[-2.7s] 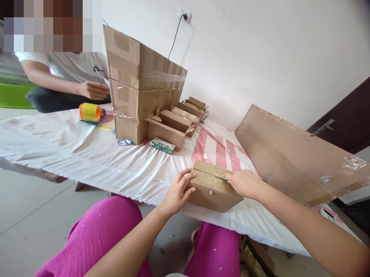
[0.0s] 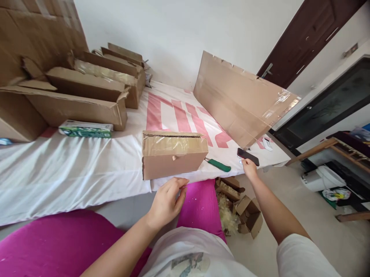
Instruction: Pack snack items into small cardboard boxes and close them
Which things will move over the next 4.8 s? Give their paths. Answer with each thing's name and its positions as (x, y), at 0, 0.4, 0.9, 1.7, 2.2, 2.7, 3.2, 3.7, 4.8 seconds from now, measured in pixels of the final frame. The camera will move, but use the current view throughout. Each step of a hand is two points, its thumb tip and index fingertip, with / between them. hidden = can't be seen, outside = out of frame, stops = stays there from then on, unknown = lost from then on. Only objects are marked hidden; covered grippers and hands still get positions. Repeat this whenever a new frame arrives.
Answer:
small cardboard box: (174, 155) (174, 155) (175, 154) (178, 154) (169, 156) stops
left hand: (184, 189)/(189, 184) (155, 175)/(148, 169) (149, 163)/(144, 148) (146, 163)/(149, 159) (145, 156)/(148, 160) stops
right hand: (241, 158)/(239, 165) (247, 163)/(247, 171) (216, 158)/(215, 149) (210, 157)/(211, 147) (182, 157)/(176, 154) (170, 148)/(167, 152) (171, 153)/(167, 154) (170, 144)/(166, 147) (187, 128)/(186, 137)

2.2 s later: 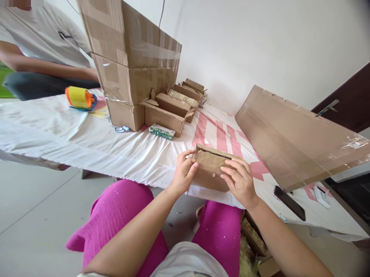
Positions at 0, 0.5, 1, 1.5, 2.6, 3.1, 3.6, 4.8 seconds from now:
right hand: (224, 174)/(221, 169) (217, 162)/(213, 164) (216, 167)/(213, 167) (217, 159)/(214, 161) (237, 151)/(234, 158) (235, 150)/(231, 157) (216, 168)/(210, 169) (210, 167)/(209, 163)

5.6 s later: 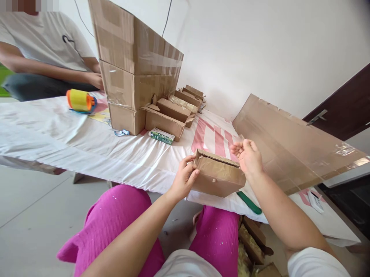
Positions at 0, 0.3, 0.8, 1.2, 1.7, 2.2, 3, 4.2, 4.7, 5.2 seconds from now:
small cardboard box: (217, 174) (218, 174) (220, 181) (216, 175) (215, 175) (215, 176) (215, 176) (218, 178) stops
left hand: (198, 170)/(197, 172) (197, 170)/(199, 171) (201, 175)/(199, 185) (202, 179)/(203, 165) (201, 180)/(202, 166) (201, 180)/(202, 166) (200, 181)/(202, 168) (200, 181)/(201, 169) (200, 180)/(201, 169) (202, 176)/(202, 166)
right hand: (244, 138)/(242, 143) (251, 150)/(251, 149) (242, 163)/(240, 161) (228, 172)/(227, 167) (212, 151)/(207, 150) (212, 151)/(208, 153) (209, 151)/(208, 153) (217, 154)/(218, 159) (214, 155)/(211, 158) (215, 158)/(214, 159)

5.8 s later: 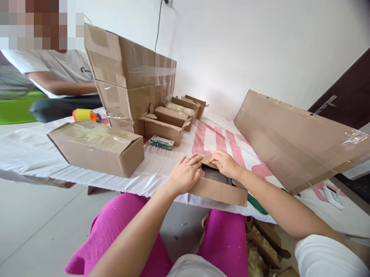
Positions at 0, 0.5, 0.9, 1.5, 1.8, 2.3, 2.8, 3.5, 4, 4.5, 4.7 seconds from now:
small cardboard box: (220, 183) (220, 184) (220, 183) (219, 184) (219, 185) (219, 183) (213, 174) (220, 180) (219, 182) (219, 184) (220, 185)
strip of clear packing tape: hidden hidden hidden hidden hidden hidden hidden (223, 164) (220, 163) (229, 168) (233, 169)
left hand: (198, 170)/(204, 167) (199, 170)/(204, 167) (198, 169)/(204, 167) (198, 170)/(204, 167) (198, 170)/(204, 168) (198, 169)/(204, 168) (190, 165)/(196, 163) (198, 169)/(203, 166) stops
right hand: (213, 160)/(210, 163) (219, 163)/(217, 167) (216, 163)/(208, 153) (223, 165)/(222, 169) (226, 164)/(226, 169) (236, 164)/(236, 166) (278, 182)/(278, 182) (238, 159)/(232, 158) (223, 160)/(223, 163) (233, 166)/(232, 170) (238, 167)/(235, 171)

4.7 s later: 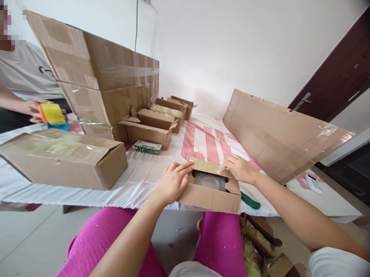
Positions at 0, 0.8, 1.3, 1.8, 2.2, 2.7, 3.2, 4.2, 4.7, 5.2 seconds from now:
strip of clear packing tape: (222, 169) (233, 175) (235, 177) (231, 168) (230, 169) (236, 171) (240, 173) hidden hidden (259, 271)
left hand: (186, 175)/(194, 170) (188, 176)/(197, 171) (189, 177)/(198, 173) (189, 173)/(196, 169) (189, 175)/(195, 170) (190, 177)/(198, 172) (190, 177)/(198, 172) (191, 178)/(198, 173) (199, 175)/(197, 163) (196, 175)/(196, 165)
right hand: (227, 166)/(225, 171) (246, 174)/(242, 178) (248, 178)/(245, 182) (259, 179)/(258, 167) (233, 170)/(228, 173) (242, 176)/(237, 178) (242, 171)/(241, 172) unknown

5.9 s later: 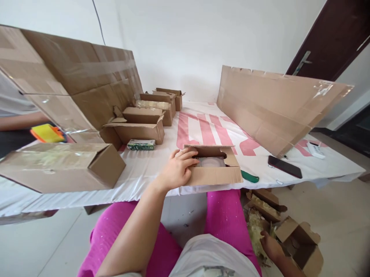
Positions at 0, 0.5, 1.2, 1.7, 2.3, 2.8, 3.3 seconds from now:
small cardboard box: (212, 165) (209, 161) (210, 166) (193, 159) (133, 154) (146, 154) (146, 154)
pink and white wipes pack: (210, 162) (210, 162) (203, 163) (182, 146) (191, 170) (200, 170) (200, 169)
left hand: (186, 169)/(199, 163) (186, 153)/(180, 145) (182, 158)/(176, 148) (156, 156)/(153, 140) (53, 168)/(25, 161) (193, 173)/(180, 160) (193, 179)/(184, 165)
right hand: (262, 241)/(258, 237) (260, 224)/(261, 227) (204, 164)/(202, 161) (186, 153)/(182, 135) (198, 177)/(191, 158) (207, 176)/(214, 163) (208, 180)/(214, 166)

